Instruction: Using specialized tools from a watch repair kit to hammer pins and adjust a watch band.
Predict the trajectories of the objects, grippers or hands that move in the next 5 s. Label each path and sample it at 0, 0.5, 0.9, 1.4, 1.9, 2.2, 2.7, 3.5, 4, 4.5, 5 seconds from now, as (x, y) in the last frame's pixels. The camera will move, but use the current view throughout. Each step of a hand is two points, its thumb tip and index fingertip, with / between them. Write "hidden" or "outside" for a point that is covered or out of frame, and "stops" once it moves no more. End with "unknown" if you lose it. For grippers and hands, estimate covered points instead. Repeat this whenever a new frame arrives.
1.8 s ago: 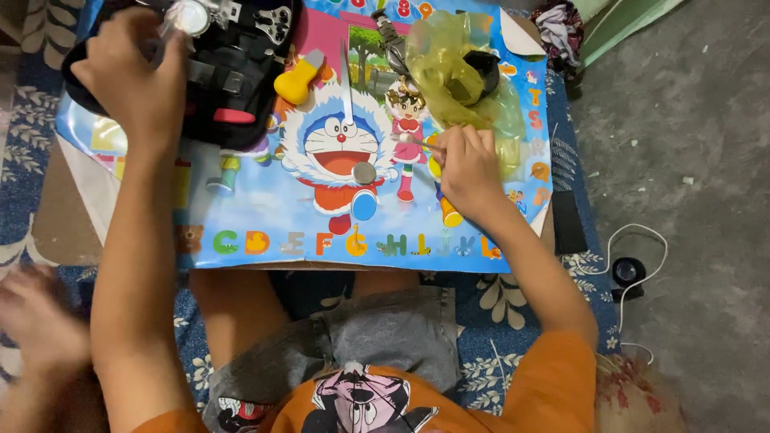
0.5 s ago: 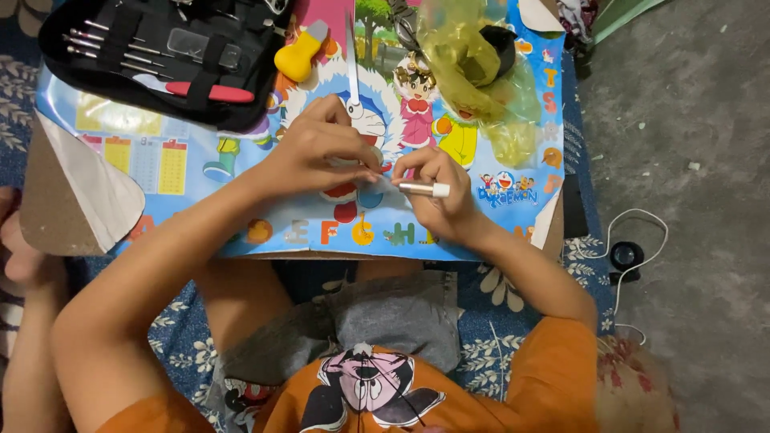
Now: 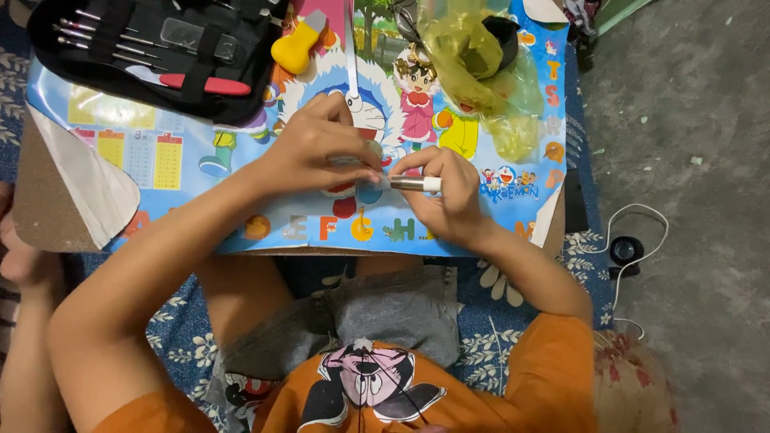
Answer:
small watch hammer with white tip: (422, 188) (417, 193) (415, 186) (415, 180) (417, 177) (415, 178) (420, 186) (426, 149) (447, 129) (432, 148) (428, 151)
small clear plastic bag: (378, 183) (376, 186) (376, 185) (377, 186) (380, 185) (377, 187) (380, 187) (385, 184) stops
right hand: (392, 170)/(426, 193) (390, 174)/(425, 194) (392, 170)/(421, 193) (398, 169)/(424, 192) (387, 169)/(411, 184) (389, 170)/(413, 186) (389, 172)/(422, 192) (388, 172)/(424, 179) (396, 175)/(433, 175) (387, 181)/(421, 182) (393, 176)/(423, 181)

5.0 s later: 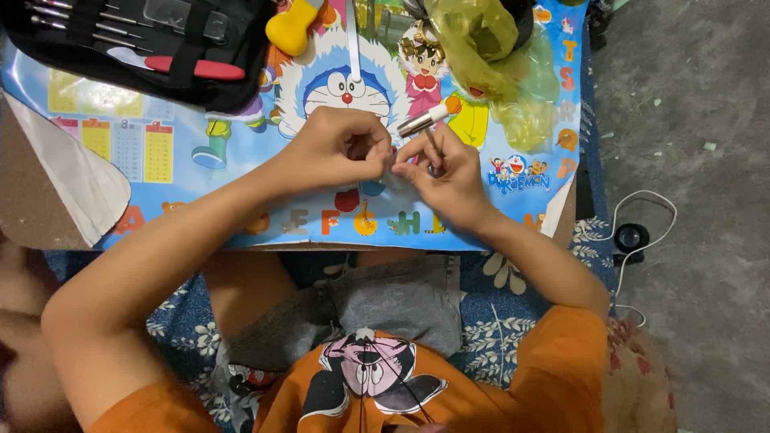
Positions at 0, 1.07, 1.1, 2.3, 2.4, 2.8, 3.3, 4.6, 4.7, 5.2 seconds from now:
small watch hammer with white tip: (431, 136) (436, 133) (437, 133) (440, 124) (440, 124) (435, 130) (444, 140) (443, 134) (449, 131) (465, 177)
left hand: (383, 159)/(383, 158) (391, 157)/(390, 156) (391, 157)/(389, 156) (387, 160)/(376, 162) (388, 166)/(376, 169) (387, 166)/(382, 174) (386, 162)/(390, 168) (391, 168)/(383, 175) (391, 167)/(381, 174) (394, 161)/(388, 167)
right hand: (394, 162)/(426, 168) (396, 165)/(430, 169) (396, 165)/(430, 169) (401, 166)/(434, 166) (402, 167)/(434, 167) (399, 169)/(431, 171) (400, 170)/(438, 179) (410, 165)/(444, 174) (412, 160)/(448, 173) (408, 159)/(442, 182)

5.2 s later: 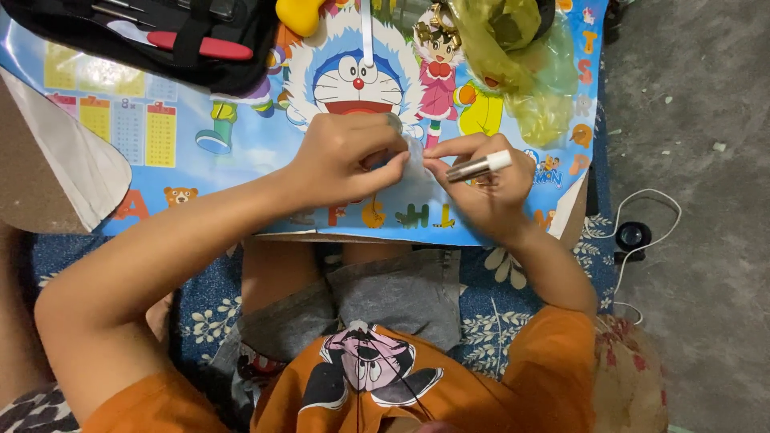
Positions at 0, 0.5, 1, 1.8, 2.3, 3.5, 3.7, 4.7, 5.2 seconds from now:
small watch hammer with white tip: (482, 171) (453, 152) (445, 167) (462, 150) (437, 134) (433, 116) (431, 109) (433, 132) (415, 137)
small clear plastic bag: (415, 162) (412, 162) (408, 150) hidden hidden (268, 12) stops
left hand: (407, 151)/(400, 157) (405, 152)/(404, 155) (402, 138)/(402, 141) (388, 117)/(391, 118) unknown
right hand: (422, 149)/(458, 175) (424, 154)/(463, 177) (421, 159)/(450, 178) (440, 150)/(445, 147) (449, 134)/(465, 136) (456, 136)/(436, 118) (459, 132)/(435, 110) (455, 139)/(441, 121) (452, 147)/(438, 127)

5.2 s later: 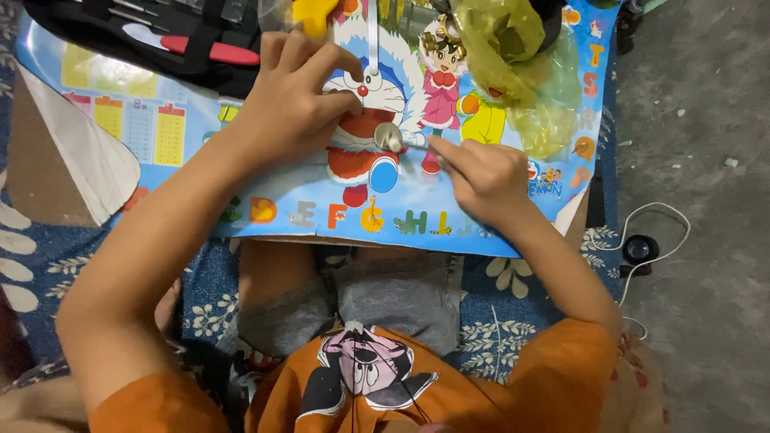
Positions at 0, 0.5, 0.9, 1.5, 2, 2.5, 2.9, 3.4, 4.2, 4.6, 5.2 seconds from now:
small watch hammer with white tip: (415, 144) (427, 144) (424, 142) (413, 141) (410, 144) (402, 142) (406, 148) (398, 143) (406, 154) stops
round silver metal disc: (386, 135) (386, 135) (386, 135) (386, 135) (386, 135) (378, 139) (367, 153) stops
left hand: (337, 102)/(346, 107) (346, 113)/(372, 90) (356, 106)/(362, 88) (361, 131)/(370, 101) (341, 124)/(375, 76) (366, 122)/(377, 83) (345, 115)/(363, 86) (332, 136)/(363, 97) (333, 140)/(364, 100) (329, 139)/(361, 101) (328, 108)/(354, 88)
right hand: (451, 155)/(437, 135) (451, 155)/(430, 130) (439, 153)/(436, 127) (444, 150)/(428, 128) (440, 154)/(421, 133) (447, 153)/(422, 126) (432, 160)/(416, 136) (438, 155)/(419, 127) (443, 164)/(420, 138) (435, 162)/(416, 138) (430, 161)/(416, 139)

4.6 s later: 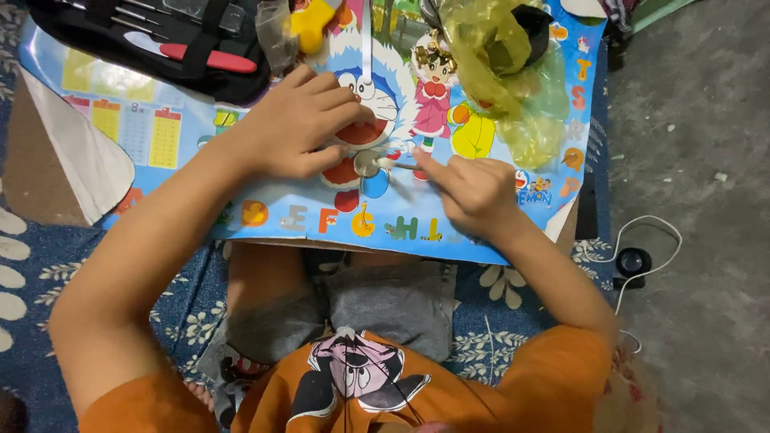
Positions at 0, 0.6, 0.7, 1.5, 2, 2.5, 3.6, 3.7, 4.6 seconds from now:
small watch hammer with white tip: (405, 166) (408, 166) (407, 162) (397, 165) (409, 165) (412, 162) (394, 163) (416, 185) (420, 135)
left hand: (331, 150)/(362, 115) (331, 120)/(356, 102) (322, 109)/(345, 91) (334, 119)/(340, 121) (343, 134)/(336, 135) (345, 125)/(339, 128) (348, 126)/(342, 128) (347, 124)/(343, 126) (355, 122)/(345, 123)
right hand: (433, 173)/(414, 150) (428, 172)/(414, 150) (431, 172)/(421, 147) (439, 171)/(418, 148) (436, 167)/(419, 150) (427, 175)/(427, 149) (427, 164)/(409, 149) (433, 167)/(412, 151) (439, 142)/(430, 127)

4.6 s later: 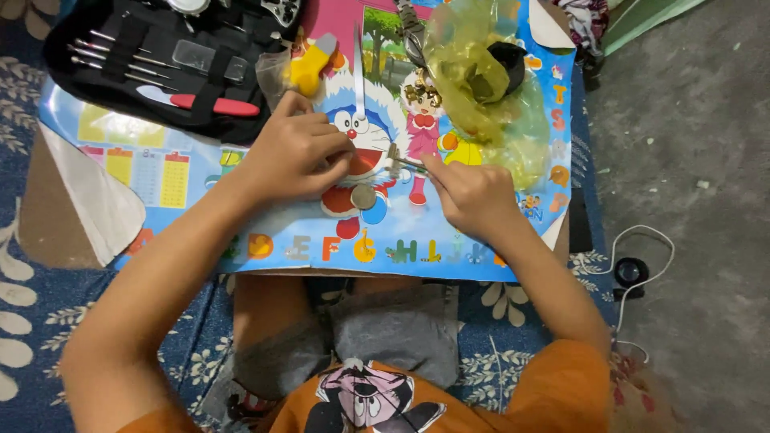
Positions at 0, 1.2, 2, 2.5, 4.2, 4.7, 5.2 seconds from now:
small watch hammer with white tip: (415, 162) (416, 163) (392, 196) (403, 201) (394, 213) stops
right hand: (434, 167)/(424, 154) (436, 169)/(444, 168) (413, 196)/(417, 196) (416, 199)/(408, 189) (415, 209)/(412, 201) stops

